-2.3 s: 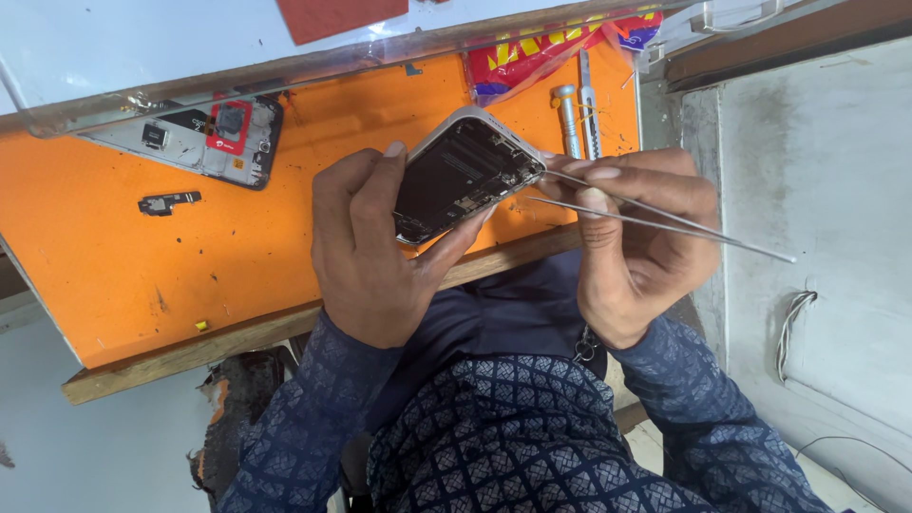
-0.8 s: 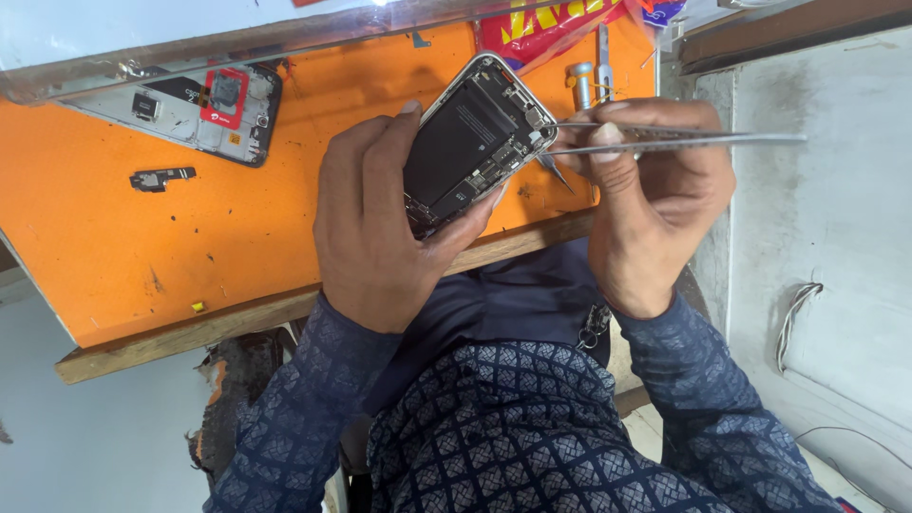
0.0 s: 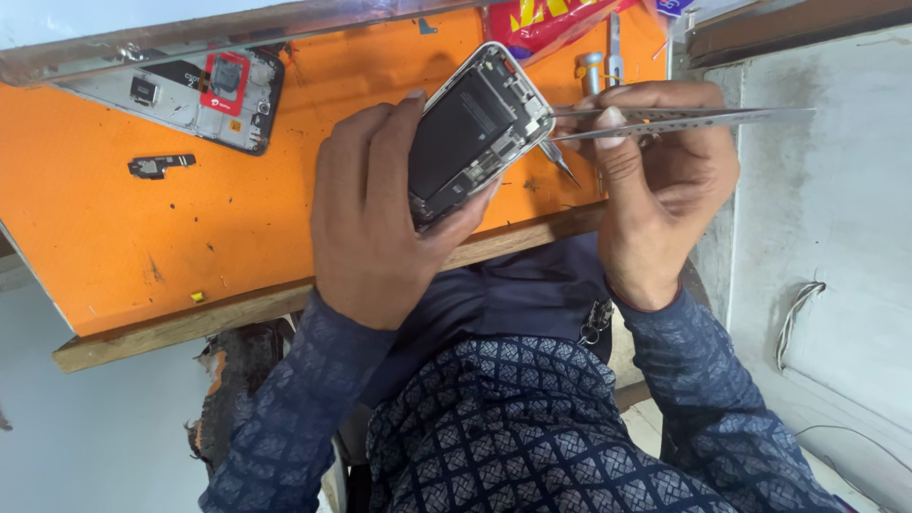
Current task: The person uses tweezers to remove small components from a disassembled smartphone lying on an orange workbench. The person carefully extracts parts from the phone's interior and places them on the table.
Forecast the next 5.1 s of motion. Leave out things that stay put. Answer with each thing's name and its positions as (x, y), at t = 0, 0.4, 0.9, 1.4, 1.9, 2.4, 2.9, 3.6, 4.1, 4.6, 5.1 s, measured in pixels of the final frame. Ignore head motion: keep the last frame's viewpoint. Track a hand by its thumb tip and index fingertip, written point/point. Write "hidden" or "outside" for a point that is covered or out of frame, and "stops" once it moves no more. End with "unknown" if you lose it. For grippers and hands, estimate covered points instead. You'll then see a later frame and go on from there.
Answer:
opened silver smartphone with black battery: (459, 145) (382, 183) (378, 178) (381, 177) (383, 178) (381, 181) (384, 180) (381, 182) (382, 183) (389, 186) (408, 182)
metal tweezers: (677, 120) (597, 171) (592, 180) (591, 170) (580, 172) (543, 209) (538, 209) (535, 222) (529, 223) (537, 224) (511, 230)
left hand: (481, 184)/(413, 110) (405, 231)/(362, 133) (435, 196)/(443, 161) (436, 187)/(434, 169) (433, 190)/(437, 170) (434, 191)/(438, 168) (436, 191)/(439, 171) (434, 196)/(438, 171) (435, 194)/(442, 169) (415, 235)/(378, 145) (418, 230)/(376, 137)
right hand: (602, 126)/(622, 111) (549, 173)/(566, 159) (544, 182)/(565, 145) (537, 172)/(558, 137) (520, 173)/(539, 151) (512, 209)/(502, 183) (509, 205)/(497, 182) (524, 218)/(500, 195) (509, 221)/(492, 197) (521, 221)/(508, 204) (498, 227)/(494, 204)

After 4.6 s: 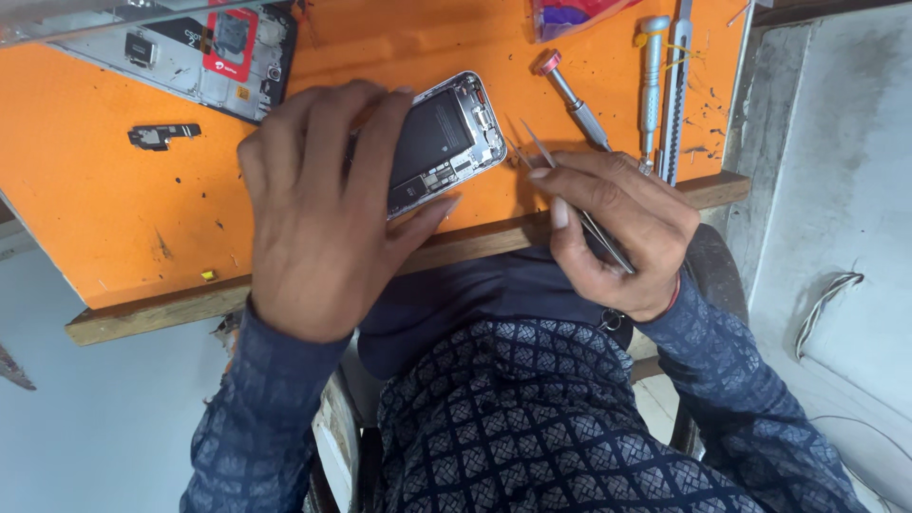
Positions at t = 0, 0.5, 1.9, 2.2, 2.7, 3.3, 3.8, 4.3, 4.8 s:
opened silver smartphone with black battery: (410, 151) (432, 148) (476, 178) (477, 180) (477, 180) (482, 179) (479, 180) (472, 180) (471, 175)
metal tweezers: (574, 201) (543, 205) (556, 190) (553, 188) (552, 188) (555, 184) (569, 175) stops
left hand: (437, 207)/(399, 104) (441, 200)/(397, 94) (491, 202)/(460, 121) (508, 195)/(447, 116) (506, 192)/(427, 119) (476, 197)/(448, 135) (503, 201)/(441, 124) (502, 205)/(419, 115) (503, 198)/(417, 102)
right hand: (556, 195)/(543, 176) (529, 201)/(527, 175) (539, 190)/(533, 158) (541, 190)/(531, 160) (540, 188)/(529, 157) (543, 183)/(531, 155) (550, 164)/(542, 144) (551, 165)/(544, 145) (547, 174)/(543, 151)

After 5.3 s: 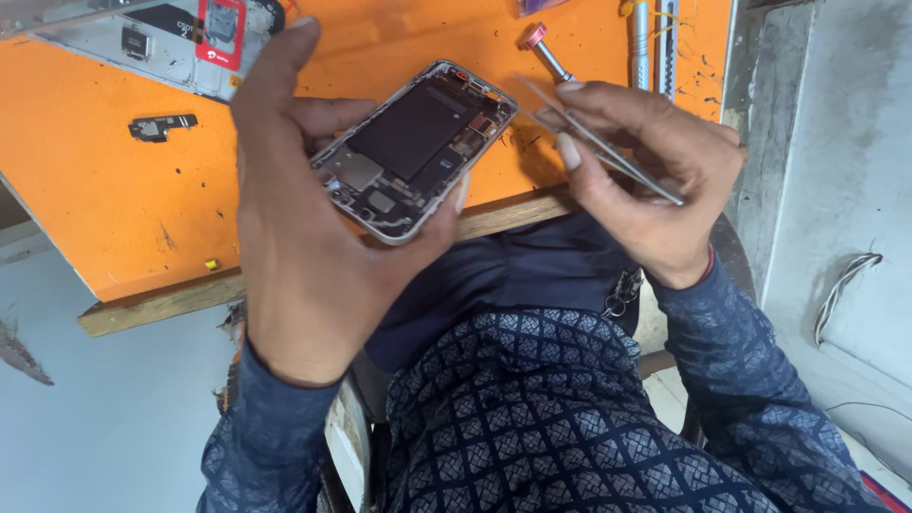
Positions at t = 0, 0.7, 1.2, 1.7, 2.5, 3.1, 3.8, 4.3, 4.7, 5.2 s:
opened silver smartphone with black battery: (413, 150) (407, 150) (403, 147) (401, 147) (397, 151) (418, 153) (440, 163) (437, 147) (448, 139) (449, 133)
metal tweezers: (600, 147) (610, 141) (606, 137) (605, 136) (600, 141) (594, 145) (585, 161) (574, 158) (580, 160) (573, 167)
left hand: (450, 193)/(299, 54) (441, 190)/(285, 49) (433, 185)/(272, 45) (433, 185)/(271, 40) (431, 180)/(271, 41) (475, 195)/(287, 56) (461, 210)/(412, 130) (463, 212)/(447, 127) (465, 188)/(485, 111) (459, 183)/(491, 104)
right hand: (570, 142)/(577, 92) (578, 133)/(573, 96) (573, 132)/(574, 94) (573, 132)/(574, 90) (564, 134)/(567, 96) (554, 137)/(558, 101) (545, 149)/(552, 114) (542, 150)/(544, 119) (543, 152)/(547, 121) (533, 152)/(530, 122)

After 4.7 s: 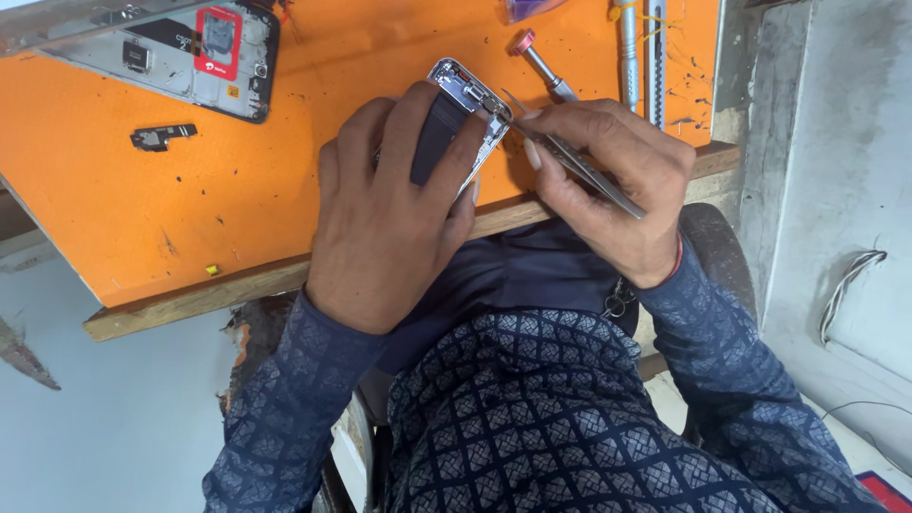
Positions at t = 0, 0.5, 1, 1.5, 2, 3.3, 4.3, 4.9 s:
opened silver smartphone with black battery: (445, 143) (445, 137) (447, 115) (443, 112) (446, 112) (447, 108) (449, 112) (429, 146)
metal tweezers: (573, 161) (567, 168) (559, 168) (548, 177) (544, 172) (563, 155) (587, 148) (615, 135)
left hand: (461, 191)/(479, 114) (456, 185)/(485, 107) (453, 169)/(473, 105) (448, 167)/(476, 100) (454, 163)/(483, 92) (455, 161)/(476, 100) (451, 178)/(486, 94) (443, 195)/(474, 105)
right hand: (537, 154)/(540, 123) (528, 154)/(524, 124) (536, 154)/(528, 117) (525, 162)/(521, 133) (522, 158)/(517, 124) (536, 139)/(534, 115) (557, 132)/(550, 110) (569, 136)/(592, 96)

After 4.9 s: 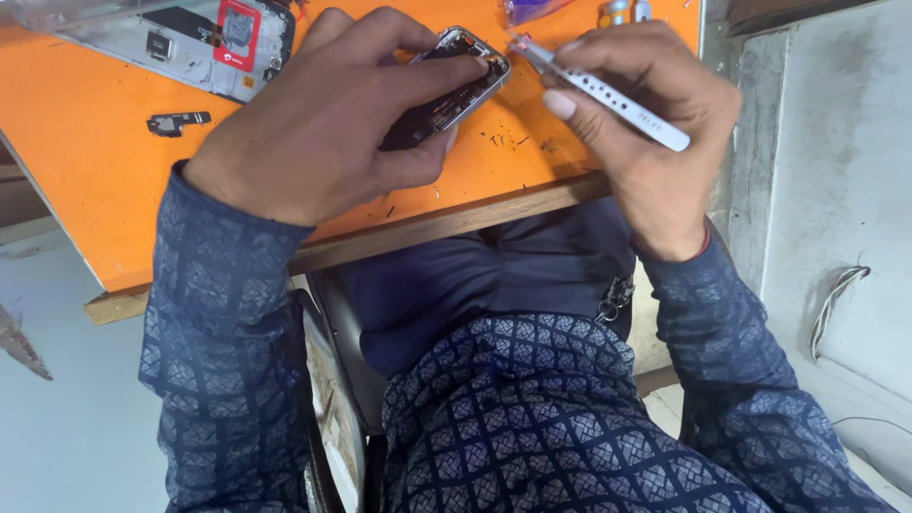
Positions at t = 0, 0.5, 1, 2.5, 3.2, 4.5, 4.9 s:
opened silver smartphone with black battery: (430, 100) (427, 102) (430, 103) (431, 105) (409, 89) (383, 90) (389, 92)
metal tweezers: (600, 91) (615, 46) (599, 57) (589, 52) (570, 93) (627, 56) (526, 141)
left hand: (442, 149)/(472, 62) (433, 153)/(465, 65) (438, 156)/(470, 70) (435, 167)/(470, 76) (439, 130)/(435, 69) (396, 166)/(338, 56) (367, 162)/(309, 45)
right hand: (558, 94)/(578, 54) (566, 55)/(615, 29) (557, 67)/(603, 43) (552, 57)/(595, 34) (544, 107)/(587, 89) (586, 75)/(615, 60) (541, 165)/(527, 128)

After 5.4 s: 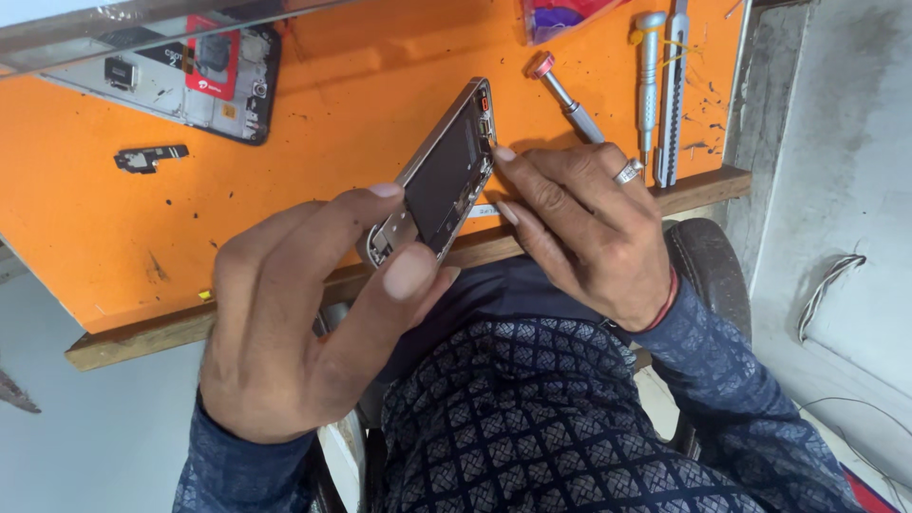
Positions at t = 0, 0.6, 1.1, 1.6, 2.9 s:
opened silver smartphone with black battery: (435, 180) (436, 185) (425, 185) (426, 185) (469, 203)
left hand: (429, 282)/(429, 231) (415, 280)/(421, 247) (394, 264)/(372, 227) (397, 260)/(381, 219) (444, 290)/(491, 297)
right hand: (505, 206)/(503, 155) (507, 199)/(501, 152) (511, 207)/(491, 167) (504, 205)/(495, 158) (517, 159)/(529, 138)

